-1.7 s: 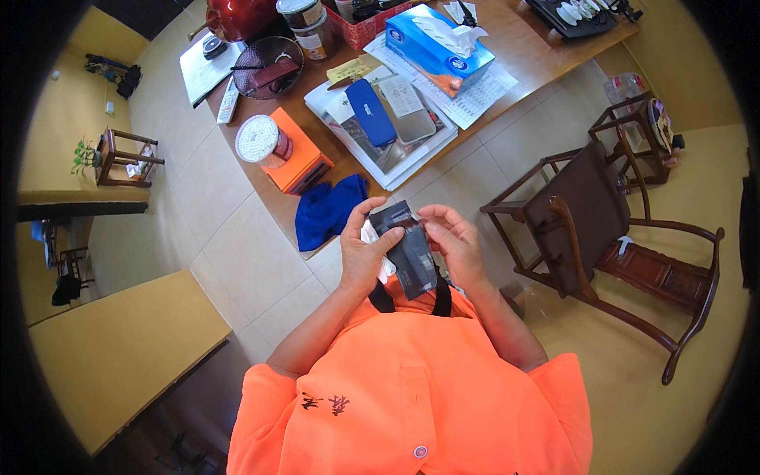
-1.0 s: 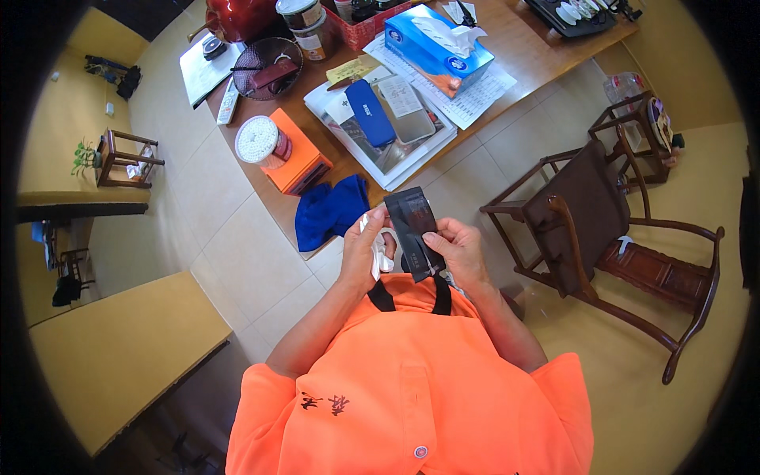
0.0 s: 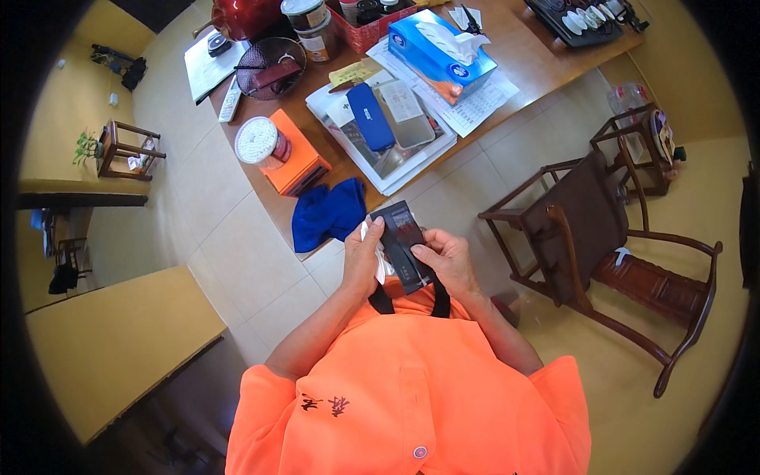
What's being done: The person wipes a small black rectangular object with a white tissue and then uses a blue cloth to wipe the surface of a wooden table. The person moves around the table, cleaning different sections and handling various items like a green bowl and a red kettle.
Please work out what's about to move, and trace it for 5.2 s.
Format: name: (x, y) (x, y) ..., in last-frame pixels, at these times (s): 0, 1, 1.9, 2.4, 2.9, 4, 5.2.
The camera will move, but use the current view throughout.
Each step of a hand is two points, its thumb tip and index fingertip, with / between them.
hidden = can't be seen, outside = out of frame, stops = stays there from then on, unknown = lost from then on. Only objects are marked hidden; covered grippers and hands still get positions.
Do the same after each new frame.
black rectangular packet: (404, 246) (403, 247) (392, 220) (395, 219) (394, 220) (404, 225) (416, 248)
crumpled white tissue: (381, 260) (377, 259) (378, 262) (384, 268) (389, 271) (393, 275) (395, 268)
left hand: (379, 217)/(390, 220) (391, 235)/(388, 214) (375, 220)/(385, 215) (384, 226)/(387, 215) (389, 227)/(394, 216) (396, 237)/(397, 223) (402, 243)/(374, 200)
right hand: (416, 248)/(414, 245) (421, 239)/(410, 227) (409, 233)/(407, 215) (410, 233)/(410, 218) (414, 237)/(412, 220) (413, 241)/(417, 233) (412, 237)/(414, 226)

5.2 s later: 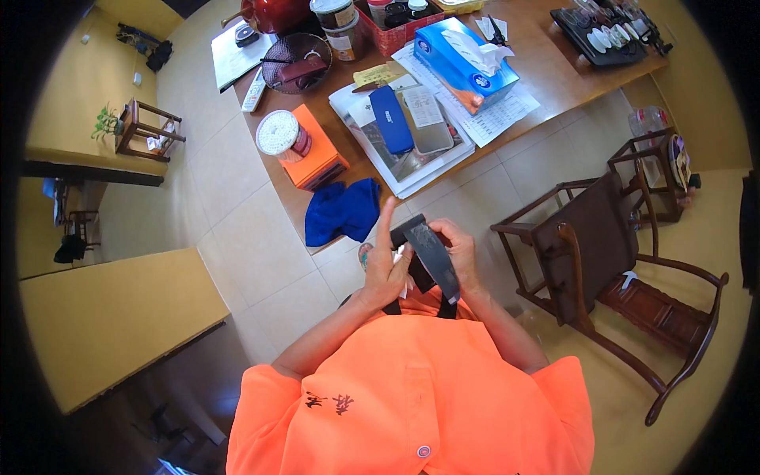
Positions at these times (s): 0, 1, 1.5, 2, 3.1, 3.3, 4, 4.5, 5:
black rectangular packet: (425, 253) (426, 249) (429, 247) (413, 245) (405, 243) (404, 241) (414, 245) (421, 254) (423, 260)
crumpled white tissue: (403, 271) (403, 274) (406, 273) (395, 265) (385, 257) (384, 258) (387, 260) (391, 269) (391, 271)
left hand: (411, 246)/(388, 201) (411, 240)/(417, 243) (417, 240)/(420, 238) (407, 237)/(406, 231) (401, 226)/(397, 222) (396, 225)/(393, 220) (400, 228)/(397, 227) (406, 237)/(404, 240) (406, 240)/(408, 245)
right hand: (422, 242)/(425, 230) (425, 239)/(426, 226) (427, 234)/(429, 224) (419, 229)/(419, 217) (419, 262)/(419, 239) (421, 260)/(422, 240) (436, 232)/(429, 233) (428, 231)/(423, 233) (431, 235)/(426, 240)

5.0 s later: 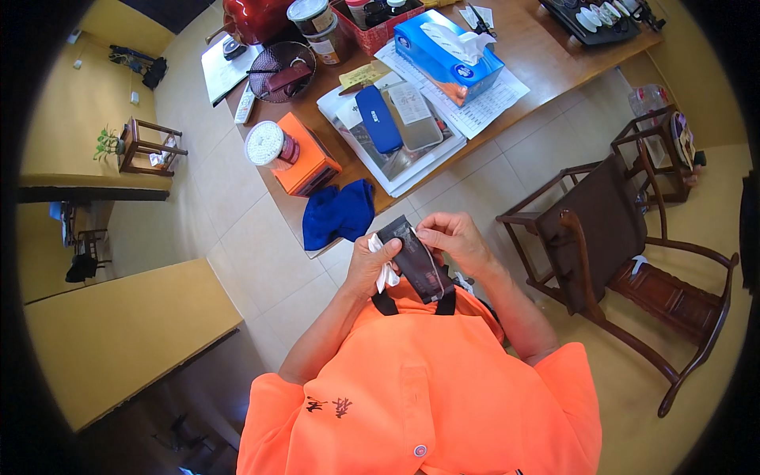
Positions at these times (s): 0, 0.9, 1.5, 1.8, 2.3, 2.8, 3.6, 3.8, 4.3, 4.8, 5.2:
black rectangular packet: (416, 258) (415, 263) (413, 266) (413, 263) (408, 257) (402, 249) (391, 240) (392, 236) stops
crumpled white tissue: (385, 271) (388, 275) (388, 278) (388, 276) (386, 272) (380, 261) (369, 255) (370, 253) (372, 255) (375, 256) (381, 262)
left hand: (398, 239)/(400, 243) (401, 242)/(406, 244) (403, 246)/(407, 246) (383, 234)/(402, 251) (389, 234)/(401, 237) (397, 230)/(395, 223) (371, 216)/(372, 216) (372, 215)/(374, 217) (372, 216)/(374, 216) (371, 216)/(375, 218) (390, 228)/(386, 226)
right hand: (421, 232)/(417, 238) (422, 242)/(420, 242) (423, 248)/(417, 242) (421, 240)/(418, 239) (416, 233)/(417, 233) (418, 222)/(414, 230) (409, 253)/(410, 253) (411, 248)/(409, 247) (421, 230)/(411, 237) (416, 252)/(409, 242) (418, 252)/(412, 244)

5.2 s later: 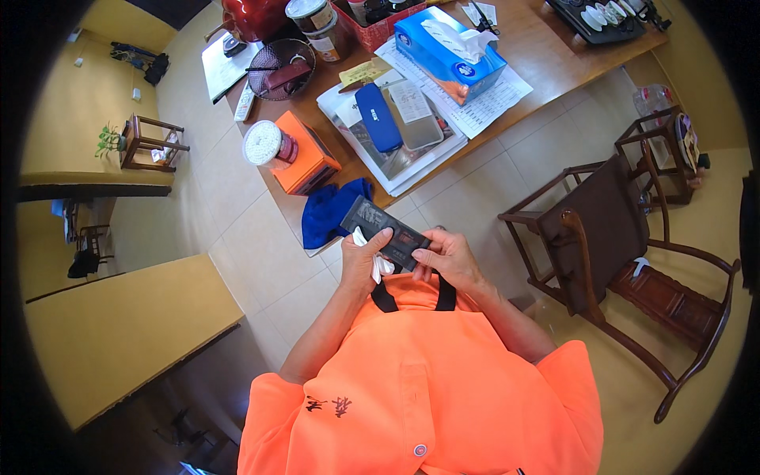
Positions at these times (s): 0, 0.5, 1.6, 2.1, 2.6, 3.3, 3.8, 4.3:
black rectangular packet: (387, 234) (385, 235) (387, 235) (324, 254) (295, 274) (316, 243) (378, 225) (427, 202)
crumpled white tissue: (379, 262) (375, 261) (370, 266) (327, 283) (302, 300) (314, 272) (371, 256) (417, 236)
blue cloth: (328, 210) (328, 210) (328, 210) (328, 210) (322, 220) (363, 241) (474, 231) (525, 213)
left hand: (388, 229)/(384, 226) (378, 226)/(377, 225) (371, 230)/(377, 233) (326, 251)/(323, 246) (295, 270)/(293, 269) (320, 240)/(321, 237) (387, 224)/(387, 220) (434, 204)/(431, 197)
right hand: (416, 253)/(411, 245) (415, 254)/(409, 246) (408, 252)/(407, 243) (382, 250)/(381, 231) (337, 239)/(315, 215) (372, 242)/(373, 214) (496, 223)/(465, 219) (540, 208)/(514, 201)

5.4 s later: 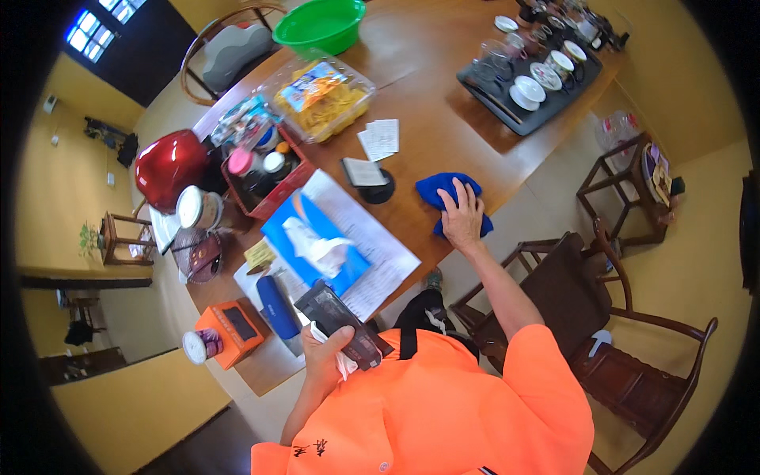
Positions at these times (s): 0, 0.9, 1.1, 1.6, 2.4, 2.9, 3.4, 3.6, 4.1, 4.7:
black rectangular packet: (342, 324) (438, 236) (439, 229) (512, 168) (496, 157) (480, 182) (472, 168) (478, 163) (495, 162) (508, 169)
crumpled white tissue: (341, 360) (432, 268) (435, 262) (519, 191) (506, 182) (465, 202) (487, 198) (491, 193) (506, 192) (513, 204)
blue cloth: (451, 199) (498, 189) (534, 163) (567, 129) (573, 117) stops
left hand: (349, 330)/(344, 318) (445, 240)/(442, 228) (445, 230)/(440, 222) (519, 168)/(509, 166) (507, 155)/(498, 152) (454, 171)/(451, 178) (481, 166)/(479, 171) (483, 162)/(481, 164) (499, 160)/(497, 163) (496, 169)/(506, 174)
right hand: (449, 207)/(446, 190) (501, 197)/(496, 185) (532, 171)/(531, 155) (557, 122)/(564, 113) (522, 172)/(516, 172) (501, 182)/(500, 184) (503, 167)/(498, 172) (526, 151)/(519, 159) (529, 163)/(523, 174) (537, 177)/(533, 183)

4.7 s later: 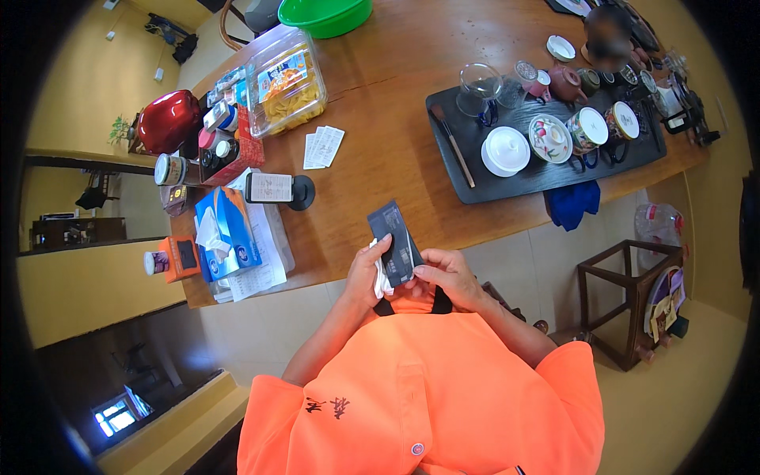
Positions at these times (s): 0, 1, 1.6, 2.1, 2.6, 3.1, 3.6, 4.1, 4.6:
black rectangular packet: (395, 242) (400, 233) (367, 250) (330, 263) (265, 280) (262, 266) (156, 382) (172, 284) (237, 270)
crumpled white tissue: (381, 279) (391, 271) (369, 286) (322, 303) (260, 312) (263, 305) (145, 385) (173, 328) (240, 308)
blue cloth: (572, 204) (579, 198) (609, 190) (489, 241) (321, 236) (256, 235) stops
left hand: (385, 235)/(400, 242) (409, 237)/(405, 239) (380, 249)/(381, 249) (337, 272)/(344, 272) (266, 284)/(277, 285) (263, 273)/(276, 274) (149, 416)/(155, 406) (176, 314)/(185, 300) (224, 263)/(252, 279)
right hand: (417, 269)/(411, 272) (555, 194)/(581, 185) (604, 189)/(621, 178) (489, 255)/(506, 233) (355, 251)/(335, 231) (296, 258)/(294, 255) (183, 425)/(176, 388) (198, 337)/(185, 307) (240, 271)/(230, 251)

